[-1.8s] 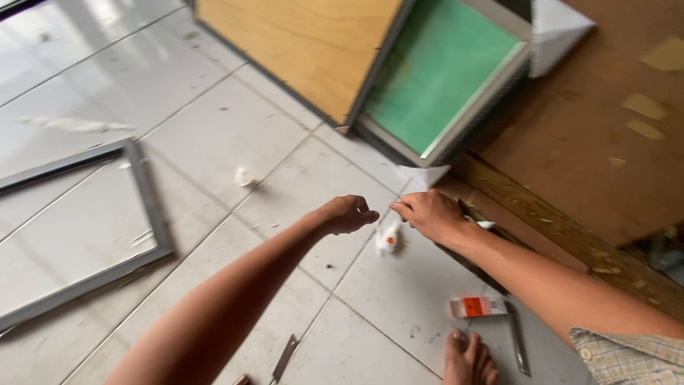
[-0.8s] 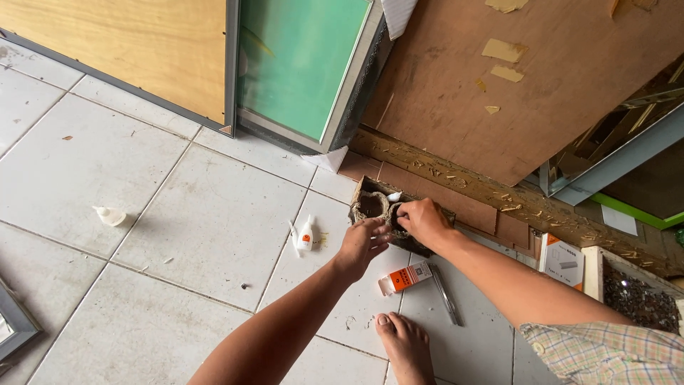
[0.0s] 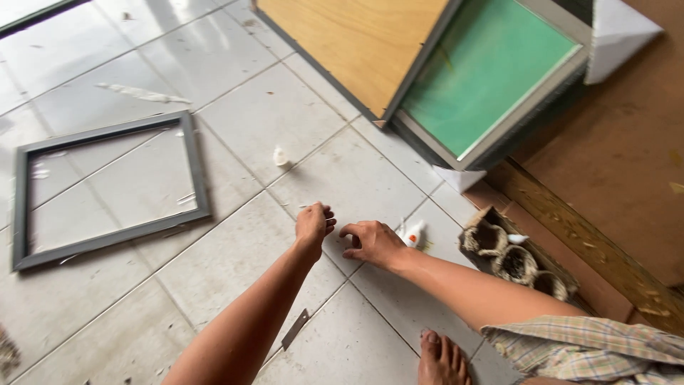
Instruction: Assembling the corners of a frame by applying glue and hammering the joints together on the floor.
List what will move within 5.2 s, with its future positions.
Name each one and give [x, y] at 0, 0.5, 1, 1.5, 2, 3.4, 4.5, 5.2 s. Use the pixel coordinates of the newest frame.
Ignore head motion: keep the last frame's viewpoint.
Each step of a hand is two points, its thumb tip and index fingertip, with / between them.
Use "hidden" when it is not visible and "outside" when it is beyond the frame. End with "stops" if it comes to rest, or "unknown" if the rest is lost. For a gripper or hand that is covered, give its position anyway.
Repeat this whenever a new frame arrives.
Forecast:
hammer with wooden handle: hidden [160, 384] [160, 384] [160, 384] [160, 384] [181, 347] [240, 280] [240, 280]
bunch of small metal V-nails: [324, 221] [329, 202] [320, 206] stops
small metal V-nail: hidden hidden [323, 180] [224, 193] [193, 203] hidden [194, 208] [197, 205]
left hand: [320, 202]/[329, 209] [293, 173]/[307, 191] [267, 187]/[276, 189] [213, 238]/[190, 215] [220, 235]/[198, 213] [75, 343]/[70, 337] [222, 248]/[202, 213] [225, 248]/[204, 211]
right hand: [343, 253]/[342, 239] [346, 201]/[341, 197] [327, 182]/[326, 180] [225, 193]/[223, 191] [197, 199]/[167, 187] [184, 366]/[185, 347] [190, 203]/[184, 205] [198, 201]/[195, 200]

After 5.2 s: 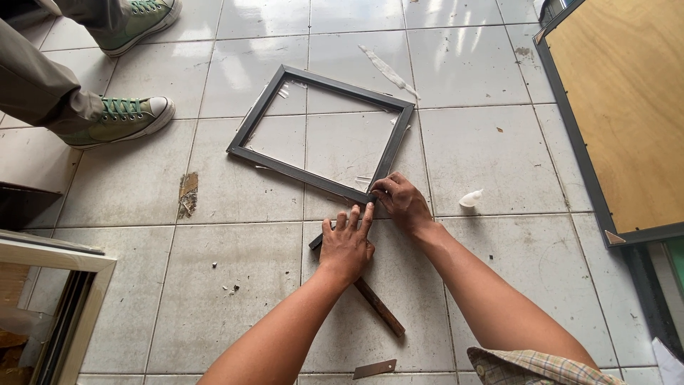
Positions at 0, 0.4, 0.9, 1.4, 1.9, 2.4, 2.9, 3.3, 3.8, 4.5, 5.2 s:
hammer with wooden handle: [359, 284] [359, 284] [359, 284] [411, 236] [400, 236] [400, 230] [399, 231] [399, 231] [411, 287] stops
small metal V-nail: hidden hidden hidden hidden hidden hidden hidden hidden hidden [437, 222] [381, 201]
left hand: [365, 246]/[372, 204] [365, 246]/[372, 204] [335, 217]/[332, 194] [349, 223]/[349, 207] [369, 237]/[371, 203] [370, 238]/[371, 203] [370, 237]/[371, 203] [370, 237]/[371, 204] [373, 233]/[366, 201] [381, 238]/[374, 210] [383, 238]/[372, 204]
right hand: [373, 192]/[372, 190] [371, 194]/[371, 192] [366, 198]/[370, 203] [396, 225]/[397, 218] [393, 226]/[378, 198] [387, 220]/[379, 187] [384, 222]/[376, 190] [386, 221]/[375, 189] [415, 243]/[415, 254] [437, 226]/[439, 219] [383, 203]/[383, 200]

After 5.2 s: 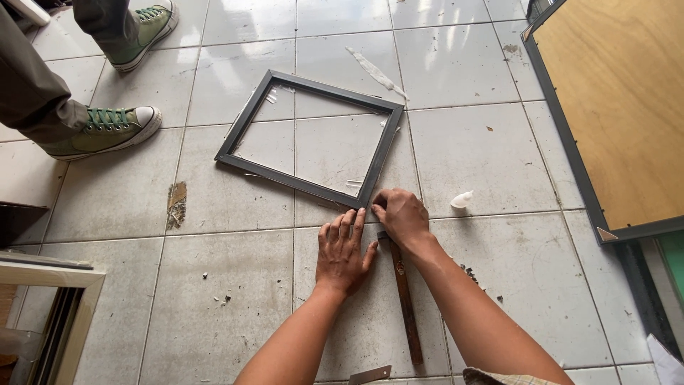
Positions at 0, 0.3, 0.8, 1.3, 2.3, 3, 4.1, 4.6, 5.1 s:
hammer with wooden handle: [403, 293] [403, 293] [403, 293] [403, 293] [403, 293] [403, 293] [423, 270] [391, 245] [385, 246]
small metal V-nail: [373, 205] [386, 195] [398, 194] [380, 188] [362, 200] [361, 202] hidden hidden hidden
right hand: [375, 208]/[375, 204] [386, 197]/[385, 194] [401, 200]/[399, 189] [377, 190]/[380, 185] [366, 202]/[360, 198] [367, 202]/[356, 172] [396, 240]/[403, 234] [382, 229]/[369, 196] [377, 229]/[367, 196]

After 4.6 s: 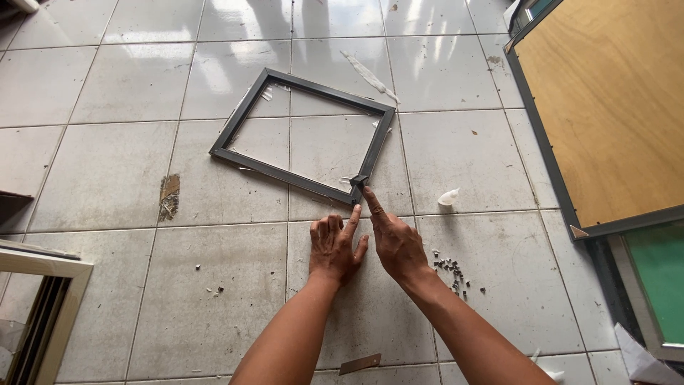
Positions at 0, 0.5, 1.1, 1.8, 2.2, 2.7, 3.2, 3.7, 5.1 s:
dark grey picture frame: [303, 136] [303, 136] [303, 136] [303, 136] [301, 134] [321, 144] [325, 138] [319, 113] [341, 126]
hammer with wooden handle: [387, 229] [383, 230] [383, 233] [358, 284] [325, 323] stops
left hand: [365, 239]/[359, 207] [364, 239]/[358, 208] [365, 238]/[358, 208] [292, 203]/[307, 192] [297, 198]/[312, 174] [387, 159]/[380, 155] [330, 219]/[357, 173] [323, 185]/[337, 177] [370, 212]/[385, 196]
right hand: [375, 221]/[363, 189] [370, 221]/[361, 189] [372, 226]/[357, 197] [362, 256]/[371, 254] [372, 222]/[391, 226] [346, 179]/[340, 190] [373, 165]/[365, 164] [326, 208]/[346, 193] [439, 254]/[445, 254]

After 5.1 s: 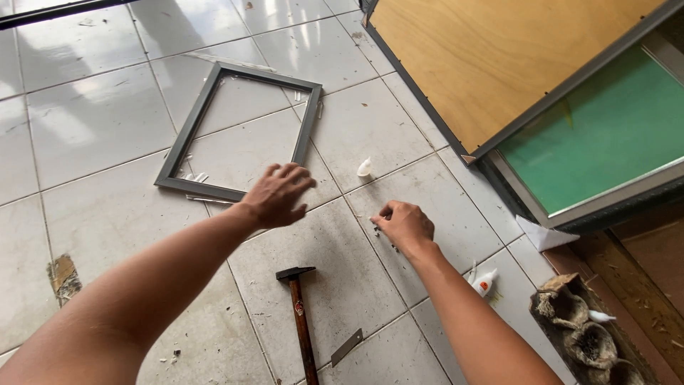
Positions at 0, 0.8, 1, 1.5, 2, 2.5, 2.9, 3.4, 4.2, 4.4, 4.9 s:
hammer with wooden handle: [302, 327] [302, 327] [302, 327] [302, 327] [302, 327] [302, 327] [302, 327] [302, 327] [295, 305] [300, 300] [317, 225]
small metal V-nail: [372, 219] [302, 203] [293, 190] [291, 185] [290, 187] [279, 200] [283, 201] [282, 202] hidden hidden hidden
left hand: [302, 209]/[310, 188] [259, 233]/[262, 221] [248, 242]/[256, 226] [265, 240]/[275, 209] [264, 240]/[280, 211] [265, 240]/[281, 212] [264, 240]/[282, 212] [262, 239]/[282, 211] [258, 243]/[277, 210] [256, 235]/[276, 206] [260, 237]/[284, 209]
right hand: [376, 220]/[380, 218] [302, 201]/[306, 198] [291, 193]/[294, 186] [287, 183]/[290, 179] [289, 189]/[288, 182] [281, 203]/[279, 198] [286, 203]/[282, 198] [284, 202]/[279, 195] [289, 254]/[304, 254] [277, 271]/[295, 259] [304, 215]/[296, 187]

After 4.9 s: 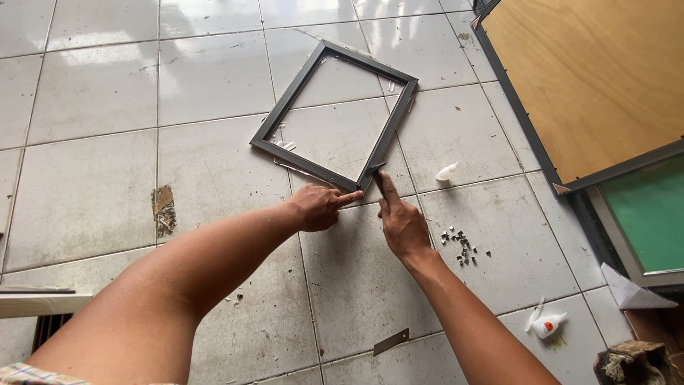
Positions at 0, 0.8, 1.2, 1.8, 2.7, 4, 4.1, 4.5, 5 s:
hammer with wooden handle: [398, 216] [390, 214] [388, 218] [388, 218] [402, 270] stops
small metal V-nail: hidden hidden hidden hidden [450, 227] [359, 186] stops
left hand: [332, 213]/[361, 192] [337, 218]/[359, 196] [339, 215]/[360, 193] [339, 214]/[361, 192] [359, 224]/[384, 201] [330, 218]/[351, 190] stops
right hand: [385, 202]/[384, 174] [373, 200]/[367, 170] [373, 204]/[366, 175] [376, 204]/[371, 178] [456, 228]/[454, 227] [363, 188]/[355, 184] stops

